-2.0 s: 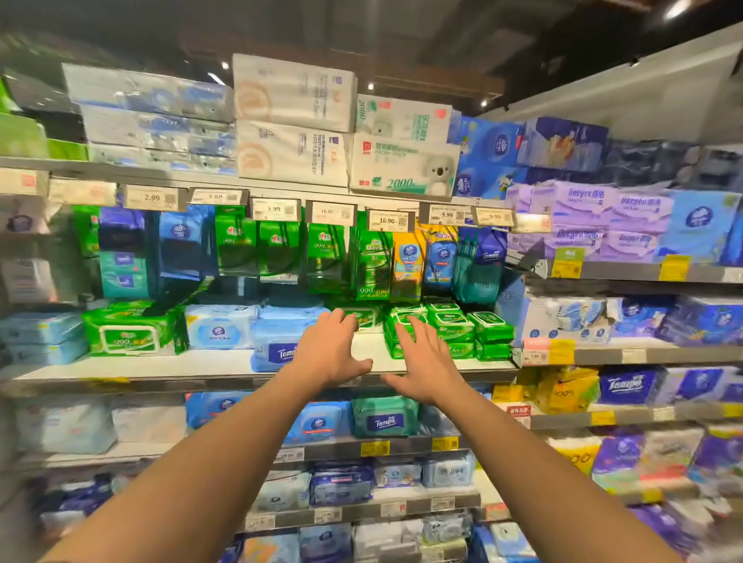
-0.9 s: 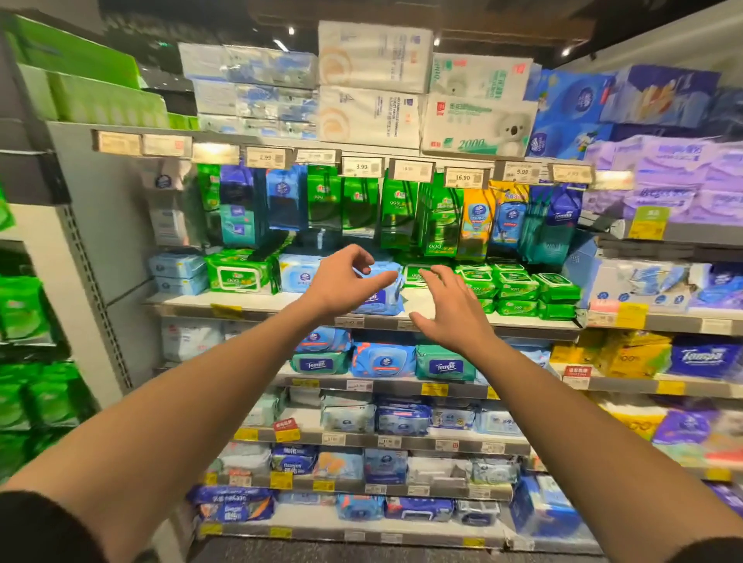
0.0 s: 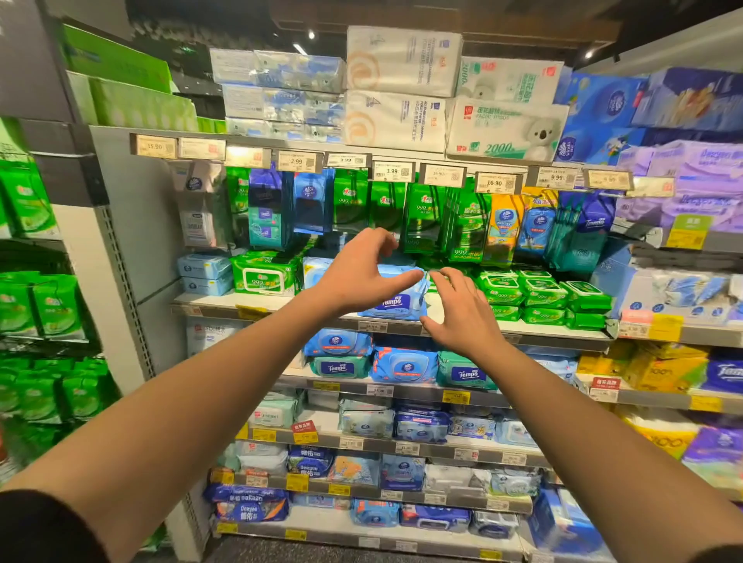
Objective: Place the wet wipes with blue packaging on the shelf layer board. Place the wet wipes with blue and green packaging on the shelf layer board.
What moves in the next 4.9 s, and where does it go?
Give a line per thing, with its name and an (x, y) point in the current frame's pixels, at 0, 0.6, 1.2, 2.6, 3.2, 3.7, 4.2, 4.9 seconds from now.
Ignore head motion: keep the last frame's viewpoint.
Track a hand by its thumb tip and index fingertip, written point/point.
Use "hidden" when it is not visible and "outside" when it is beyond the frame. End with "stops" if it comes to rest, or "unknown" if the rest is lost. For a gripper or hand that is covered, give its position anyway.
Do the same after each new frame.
left hand: (420, 271)/(396, 250) (398, 297)/(381, 262) (375, 307)/(360, 272) (355, 332)/(346, 305) (335, 379)/(327, 358) (330, 389)/(320, 372) (314, 379)/(303, 363) (309, 380)/(296, 362)
right hand: (422, 316)/(434, 272) (430, 316)/(441, 276) (416, 321)/(424, 283) (409, 332)/(416, 306) (380, 378)/(384, 356) (350, 365)/(377, 337) (340, 336)/(364, 337) (336, 350)/(358, 343)

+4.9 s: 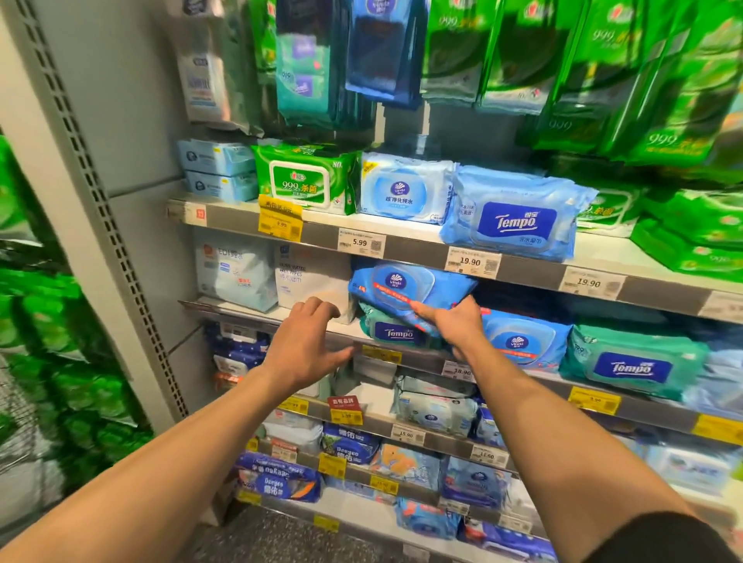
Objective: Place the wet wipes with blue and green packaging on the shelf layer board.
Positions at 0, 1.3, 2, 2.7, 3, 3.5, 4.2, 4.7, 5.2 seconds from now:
blue Vinda wet wipes pack: (409, 289) (539, 406) (598, 409) (526, 321) (519, 315) (506, 318) (522, 310) (519, 315) (517, 322)
left hand: (357, 348)/(338, 316) (441, 371)/(427, 332) (494, 367)/(479, 334) (443, 351)/(435, 318) (432, 352)/(425, 317) (450, 359)/(441, 327) (447, 359)/(435, 330) (457, 354)/(434, 306) (451, 352)/(434, 309)
right hand: (405, 304)/(438, 299) (551, 438)/(575, 404) (615, 437)/(617, 405) (540, 333)/(545, 325) (536, 319)/(546, 315) (552, 308)/(558, 318) (574, 323)/(570, 331) (560, 324)/(566, 330) (475, 333)/(565, 297)

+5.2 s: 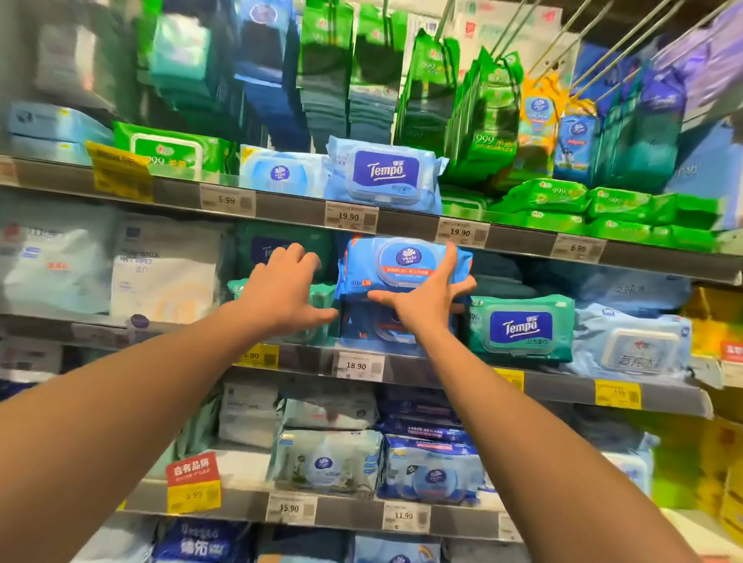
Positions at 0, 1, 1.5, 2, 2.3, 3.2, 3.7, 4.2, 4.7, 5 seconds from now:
blue Vinda wet wipes pack: (404, 266) (387, 265) (392, 264) stops
green and blue Tempo wet wipes pack: (521, 327) (521, 327) (521, 327) (521, 327) (521, 327) (521, 327) (511, 327) (546, 316) (401, 285) (317, 261)
left hand: (339, 314)/(317, 270) (313, 334)/(297, 293) (330, 341)/(316, 300) (339, 338)/(324, 298) (335, 343)/(320, 302) (365, 347)/(351, 306) (399, 357)/(385, 314) (394, 358)/(381, 314) (340, 338)/(313, 299) (231, 332)/(198, 286)
right hand: (365, 297)/(444, 242) (407, 288)/(429, 264) (436, 311)/(425, 272) (411, 281)/(425, 277) (422, 288)/(440, 274) (454, 333)/(473, 281) (524, 360)/(505, 295) (550, 350)/(555, 293) (402, 317)/(410, 260) (316, 296)/(323, 237)

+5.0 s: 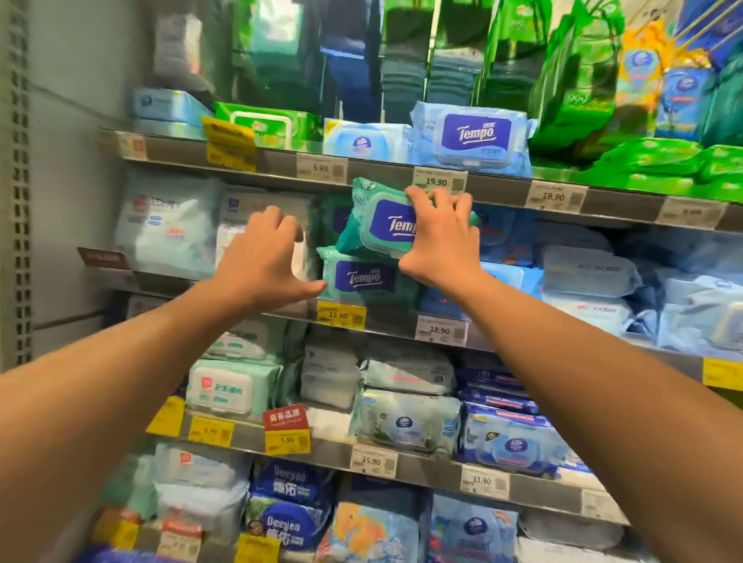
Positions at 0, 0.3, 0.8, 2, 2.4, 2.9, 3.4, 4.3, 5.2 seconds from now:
green and blue Tempo wet wipes pack: (404, 223) (371, 211) (365, 224) (364, 221) (366, 218) (368, 215) (364, 215) (361, 221) (361, 221)
left hand: (328, 286)/(298, 244) (292, 288)/(264, 244) (302, 288)/(277, 248) (308, 293)/(287, 258) (314, 257)/(285, 231) (320, 273)/(294, 246) (310, 281)/(285, 251) (337, 275)/(312, 244) (339, 180)/(315, 158)
right hand: (403, 257)/(411, 199) (383, 248)/(371, 187) (368, 257)/(366, 197) (344, 234)/(362, 193) (348, 228)/(364, 193) (366, 245)/(363, 198) (351, 232)/(354, 196) (355, 208)/(355, 160) (383, 228)/(361, 178)

